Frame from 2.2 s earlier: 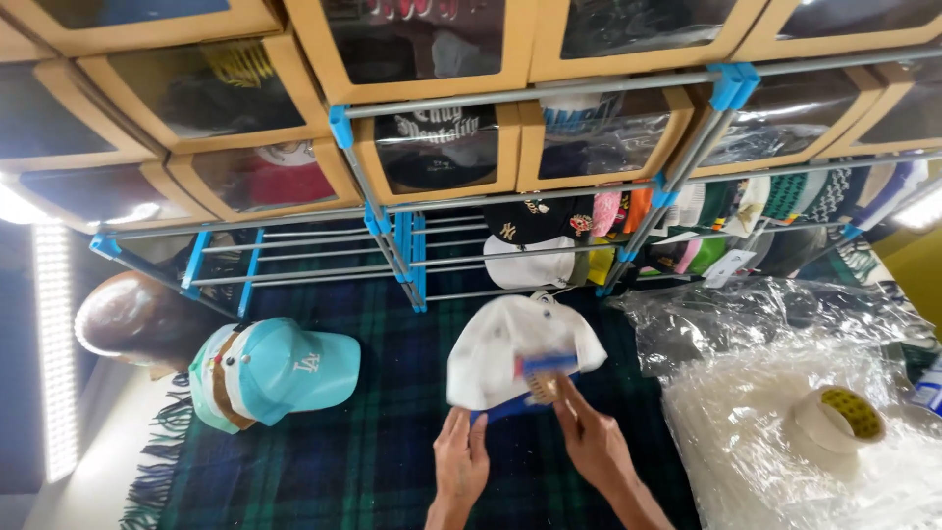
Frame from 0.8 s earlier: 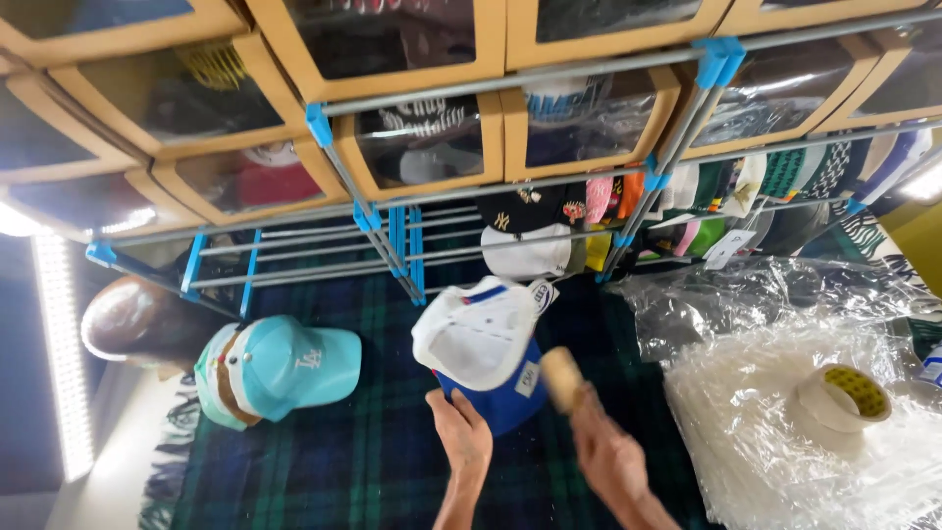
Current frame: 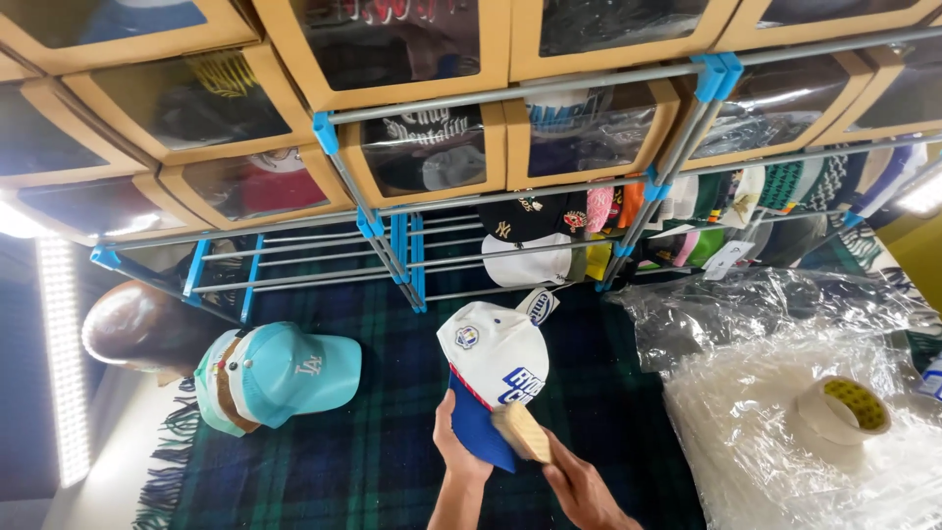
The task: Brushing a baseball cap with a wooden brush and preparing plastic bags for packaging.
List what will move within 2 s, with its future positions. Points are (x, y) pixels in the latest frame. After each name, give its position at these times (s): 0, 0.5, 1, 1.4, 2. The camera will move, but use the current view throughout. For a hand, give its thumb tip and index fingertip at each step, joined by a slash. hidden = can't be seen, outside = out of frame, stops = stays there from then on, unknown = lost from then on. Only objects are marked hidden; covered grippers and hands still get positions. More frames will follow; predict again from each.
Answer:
white and blue Ryder Cup cap: (493, 375) (482, 380) (505, 391) (492, 378) (494, 371)
wooden brush: (531, 439) (547, 441) (531, 446) (548, 361) (536, 337)
left hand: (453, 392)/(480, 370) (431, 386)/(464, 368) (462, 405)/(492, 378) (481, 415)/(480, 387) (503, 447)/(496, 408)
right hand: (541, 459)/(540, 420) (556, 462)/(555, 423) (550, 460)/(550, 423) (563, 395)/(569, 365) (550, 361)/(554, 342)

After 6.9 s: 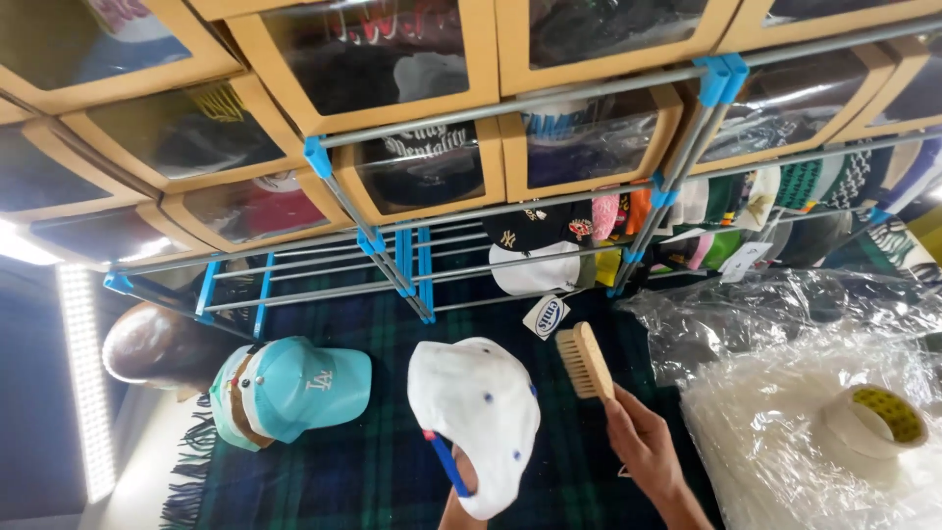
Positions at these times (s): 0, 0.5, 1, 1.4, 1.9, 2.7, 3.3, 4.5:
white and blue Ryder Cup cap: hidden (528, 420) (510, 420) (525, 432) (487, 433) (492, 420) (515, 407) (535, 392)
wooden brush: (593, 374) (513, 463) (531, 400) (536, 415) (530, 396) (625, 389) (617, 406) (617, 406)
right hand: (609, 408)/(597, 382) (541, 489)/(521, 469) (566, 435)/(557, 420) (564, 454)/(580, 473) (565, 442)/(548, 418) (634, 424)/(641, 407) (573, 429)/(565, 407) (565, 434)/(557, 439)

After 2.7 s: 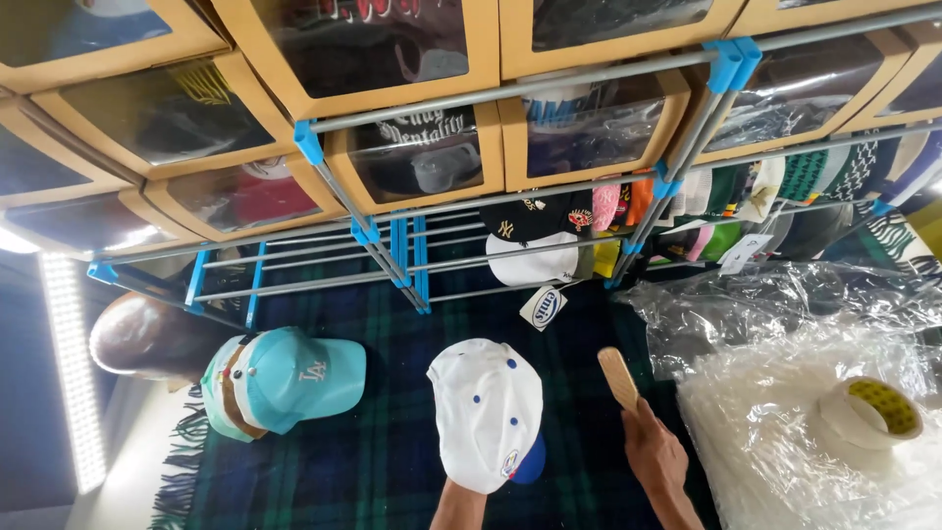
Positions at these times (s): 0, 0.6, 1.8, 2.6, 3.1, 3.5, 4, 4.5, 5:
white and blue Ryder Cup cap: (487, 414) (510, 401) (530, 386) (515, 375) (534, 374) (541, 369) (547, 385) (535, 386) (544, 378)
wooden brush: (624, 390) (618, 417) stops
left hand: (495, 386)/(511, 376) (561, 321)/(571, 318) (487, 357)/(496, 300) (568, 388)/(556, 339) (535, 401)/(512, 363) (524, 399)/(530, 381) (506, 394)/(517, 365) (549, 422)/(540, 379) (520, 420)/(528, 393)
right hand: (628, 416)/(635, 399) (568, 423)/(560, 400) (560, 428)/(552, 433) (550, 426)/(564, 443) (571, 417)/(563, 422) (533, 456)/(535, 408) (583, 400)/(581, 371) (554, 437)/(548, 402) (596, 391)/(588, 366)

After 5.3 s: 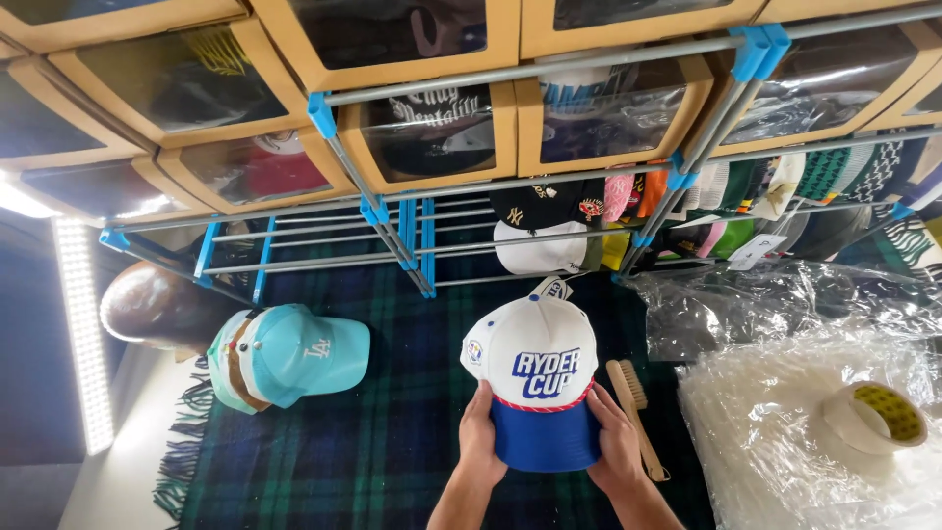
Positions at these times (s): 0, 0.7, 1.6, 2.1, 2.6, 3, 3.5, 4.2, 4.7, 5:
white and blue Ryder Cup cap: (536, 383) (537, 381) (522, 377) (493, 287) (521, 244) (540, 253) stops
clear plastic bag: (780, 306) (780, 306) (780, 306) (780, 306) (780, 306) (780, 306) (780, 306) (780, 306) (780, 306) (757, 316)
left hand: (484, 377)/(504, 373) (485, 379)/(520, 375) (472, 395)/(474, 377) (456, 298)/(443, 282) (481, 243)/(468, 238) (512, 241)/(489, 234) (516, 255)/(495, 233) (515, 257)/(498, 233) (564, 322)/(562, 310) (611, 394)/(614, 405)
right hand: (591, 390)/(579, 374) (590, 389)/(582, 371) (575, 376)/(562, 357) (533, 282)/(540, 262) (570, 232)/(571, 225) (592, 241)/(586, 248) (576, 237)/(582, 243) (575, 235)/(578, 245) (578, 311)/(582, 300) (682, 348)/(663, 355)

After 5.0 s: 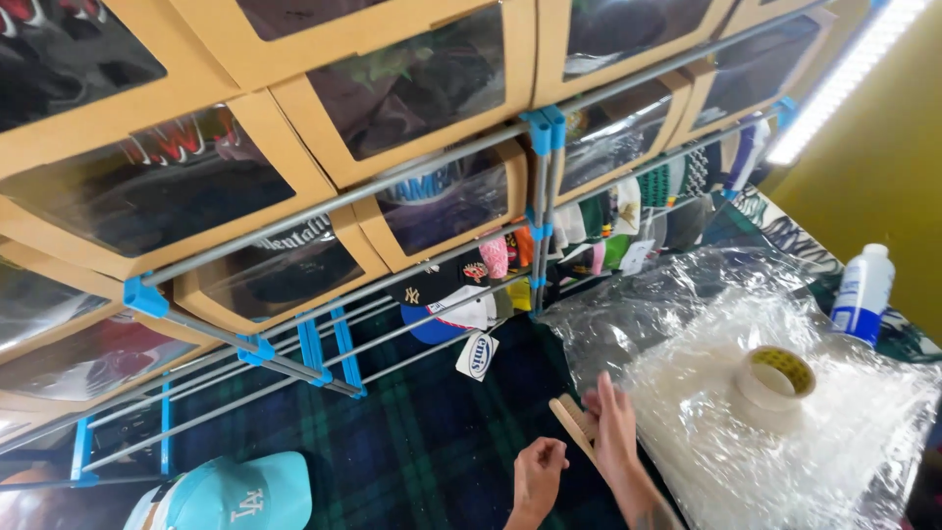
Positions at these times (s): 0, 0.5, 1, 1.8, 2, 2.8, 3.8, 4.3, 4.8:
clear plastic bag: (662, 317) (575, 406) (510, 476) (497, 472) (500, 464) (506, 481) (510, 462) stops
left hand: (561, 443)/(567, 453) (454, 450)/(472, 445) outside (435, 507)/(416, 497) (429, 392)/(398, 387) (418, 427)/(416, 424) outside unknown
right hand: (606, 377)/(594, 386) (580, 501)/(571, 519) (567, 498)/(577, 459) outside/(456, 486) outside (501, 482)/(493, 438) (427, 458)/(411, 428) (426, 441)/(420, 409) (433, 456)/(431, 416)

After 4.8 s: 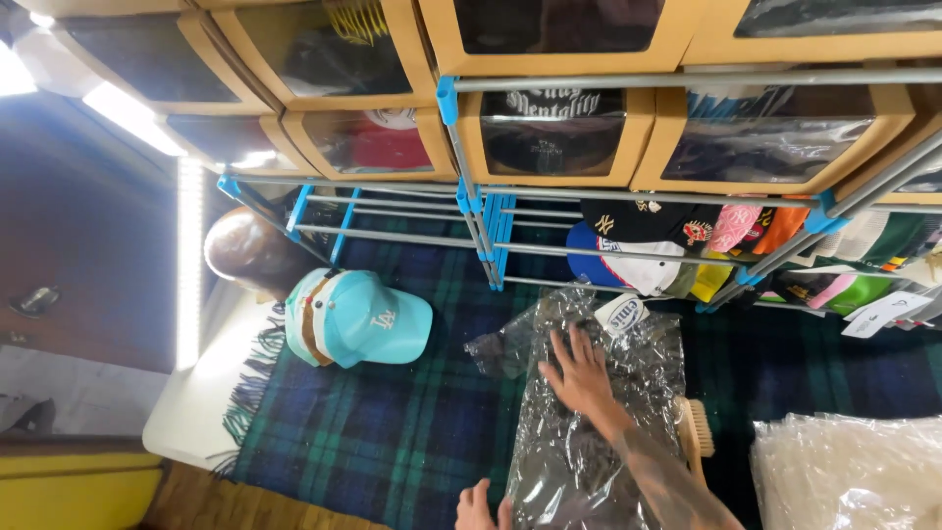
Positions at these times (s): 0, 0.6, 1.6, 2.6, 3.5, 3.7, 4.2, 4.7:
clear plastic bag: (599, 417) (596, 409) (590, 417) (589, 421) (573, 412) (571, 411) (571, 414) (572, 404)
left hand: (517, 483)/(492, 464) (652, 425)/(665, 396) (582, 517)/(582, 469) (645, 451)/(668, 432) (654, 374)/(657, 338) (650, 351)/(645, 317) outside/(534, 491) (548, 506)/(532, 477)
right hand: (543, 369)/(554, 337) (577, 504)/(598, 469) (592, 415)/(604, 382) (595, 529)/(618, 496) (610, 525)/(611, 501) outside/(609, 509) (509, 475)/(497, 441) (501, 328)/(503, 299)

